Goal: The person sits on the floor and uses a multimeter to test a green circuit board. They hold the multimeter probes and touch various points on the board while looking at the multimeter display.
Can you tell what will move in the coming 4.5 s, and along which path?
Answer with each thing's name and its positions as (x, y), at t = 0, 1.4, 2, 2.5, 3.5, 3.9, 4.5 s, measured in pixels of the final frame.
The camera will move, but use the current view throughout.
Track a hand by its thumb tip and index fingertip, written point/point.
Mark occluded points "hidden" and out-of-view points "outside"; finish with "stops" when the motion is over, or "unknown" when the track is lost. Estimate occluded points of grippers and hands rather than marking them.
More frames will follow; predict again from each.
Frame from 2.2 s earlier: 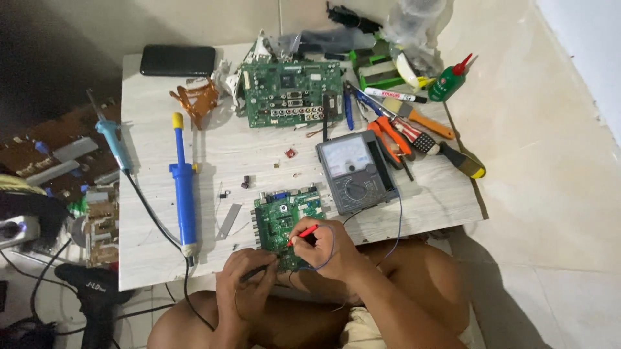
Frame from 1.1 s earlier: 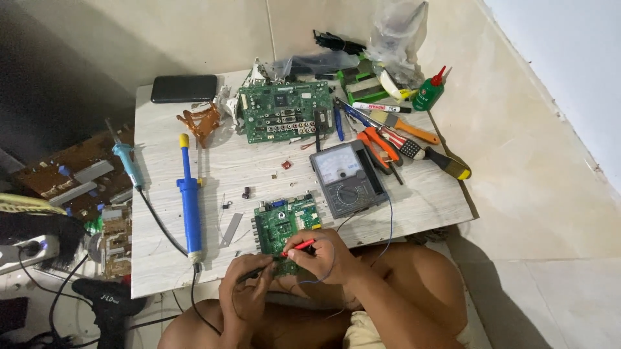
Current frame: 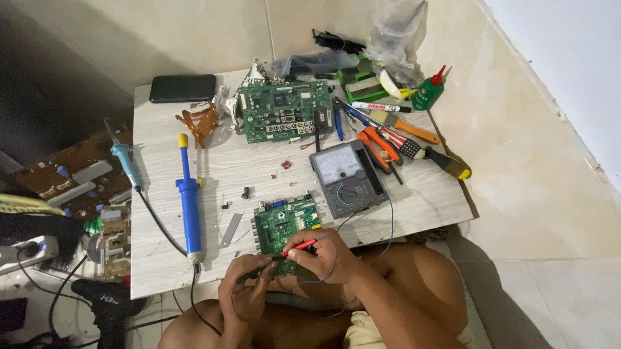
red multimeter probe: (302, 245) (313, 258) (311, 255) (311, 252) (312, 250) (316, 255) (314, 233)
black multimeter probe: (252, 272) (258, 251) (260, 247) (262, 246) (263, 247) (261, 247) (251, 229)
left hand: (270, 264)/(269, 261) (270, 248)/(269, 244) (274, 243)/(270, 246) (272, 242)/(270, 241) (281, 244)/(274, 242) (278, 245)/(273, 244) (268, 228)/(260, 227)
right hand: (291, 251)/(285, 252) (299, 253)/(297, 256) (297, 252)/(294, 254) (296, 251)/(296, 253) (298, 248)/(296, 250) (303, 256)/(300, 257) (298, 234)/(296, 232)

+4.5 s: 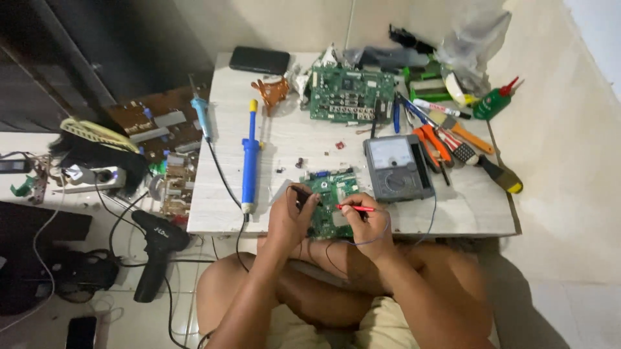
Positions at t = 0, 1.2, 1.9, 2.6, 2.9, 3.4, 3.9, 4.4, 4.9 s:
red multimeter probe: (358, 208) (346, 222) (343, 225) (353, 180) (343, 170) (353, 176) (352, 181) (347, 185) (346, 183)
black multimeter probe: (302, 193) (253, 191) (290, 163) (274, 175) (279, 170) (285, 173) (290, 177) (296, 186) (299, 185)
small green circuit board: (331, 203) (331, 203) (335, 190) (328, 173) (327, 170) stops
left hand: (318, 195)/(309, 194) (258, 190)/(269, 186) (278, 167)/(286, 151) (285, 159)/(299, 166) (298, 164)/(299, 155) (302, 169)/(304, 160) (304, 176)/(305, 169) (312, 186)/(311, 182) (312, 184)/(312, 181)
right hand: (343, 206)/(341, 205) (337, 224)/(330, 216) (333, 224)/(329, 219) (346, 179)/(340, 173) (329, 171)/(328, 162) (342, 173)/(339, 169) (339, 180)/(338, 179) (334, 184)/(334, 185) (332, 182)/(332, 183)

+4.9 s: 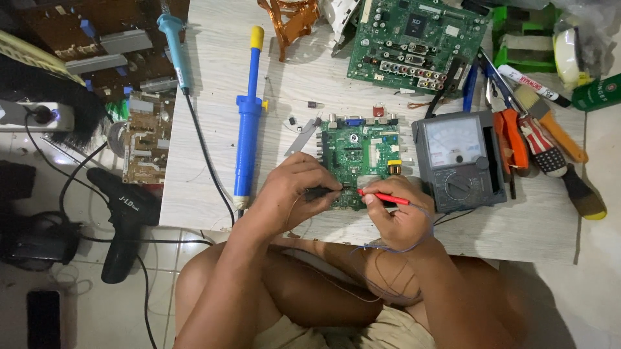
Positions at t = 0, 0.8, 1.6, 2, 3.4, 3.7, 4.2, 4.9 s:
red multimeter probe: (386, 197) (384, 199) (397, 190) (389, 183) (423, 194) (424, 192) (418, 190) (441, 275)
black multimeter probe: (318, 192) (320, 191) (308, 174) (313, 171) (292, 150) (292, 150) (293, 154) hidden
small green circuit board: (361, 164) (361, 164) (361, 164) (361, 164) (359, 160) (358, 160) (358, 160) (377, 184)
left hand: (337, 192)/(339, 189) (341, 194)/(341, 189) (329, 174)/(332, 164) (335, 172)/(336, 161) (308, 145)/(307, 136) (306, 145)/(307, 137) (304, 146)/(307, 135) (361, 315)/(370, 316)
right hand: (366, 190)/(365, 191) (367, 191)/(364, 192) (383, 183)/(380, 182) (377, 176)/(374, 170) (415, 186)/(407, 178) (417, 187)/(411, 179) (409, 184)/(402, 175) (434, 279)/(425, 253)

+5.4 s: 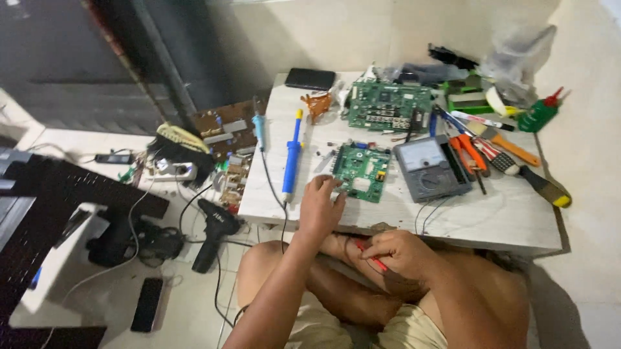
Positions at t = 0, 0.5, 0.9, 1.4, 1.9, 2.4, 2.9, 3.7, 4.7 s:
red multimeter probe: (375, 260) (380, 240) (408, 224) (372, 247) (362, 227) (373, 180) (400, 173) (437, 170) (388, 183)
black multimeter probe: hidden (333, 191) hidden hidden hidden (326, 150) (323, 151) (325, 160) (315, 164)
small green circuit board: (361, 172) (361, 172) (361, 172) (361, 172) (361, 172) (358, 162) (359, 151) (360, 157) (353, 150)
grey analog multimeter: (432, 168) (432, 168) (432, 168) (432, 168) (432, 168) (432, 168) (432, 168) (418, 154) (419, 150)
left hand: (344, 192)/(339, 183) (333, 191)/(334, 183) (334, 258)/(334, 249) (348, 256)/(362, 252) (357, 226)/(346, 188) (329, 141)/(337, 140) (326, 143)/(336, 143) (331, 152)/(334, 157) (323, 153)/(335, 156)
right hand: (376, 254)/(363, 258) (372, 242)/(369, 234) (391, 216)/(392, 215) (361, 259)/(355, 234) (343, 229)/(331, 220) (372, 181)/(360, 168) (383, 172)/(380, 158) (414, 180)/(432, 153) (377, 177)/(373, 171)

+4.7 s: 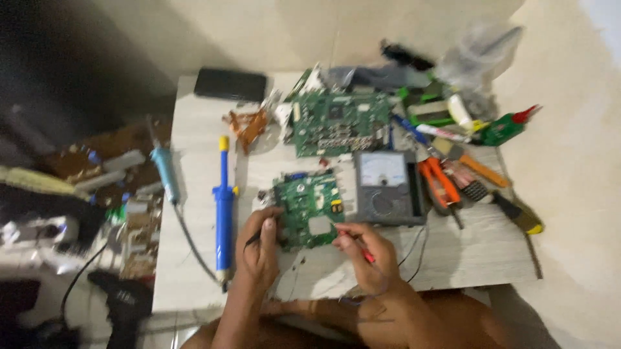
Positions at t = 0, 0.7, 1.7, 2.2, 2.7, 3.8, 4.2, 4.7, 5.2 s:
red multimeter probe: (361, 248) (361, 238) (359, 231) (356, 232) (355, 233) (351, 241) stops
black multimeter probe: (256, 236) (267, 230) (301, 239) stops
left hand: (267, 221)/(283, 213) (285, 216)/(282, 207) (314, 236)/(314, 231) (315, 236)/(315, 231) (315, 234)/(316, 232) (311, 239)/(310, 238) (310, 241)/(310, 238) (310, 237)/(311, 235) (314, 238)/(313, 233)
right hand: (345, 242)/(337, 228) (347, 229)/(345, 222) (347, 228)/(343, 227) (343, 229)/(339, 227) (344, 231)/(339, 228) (339, 240)/(333, 237) stops

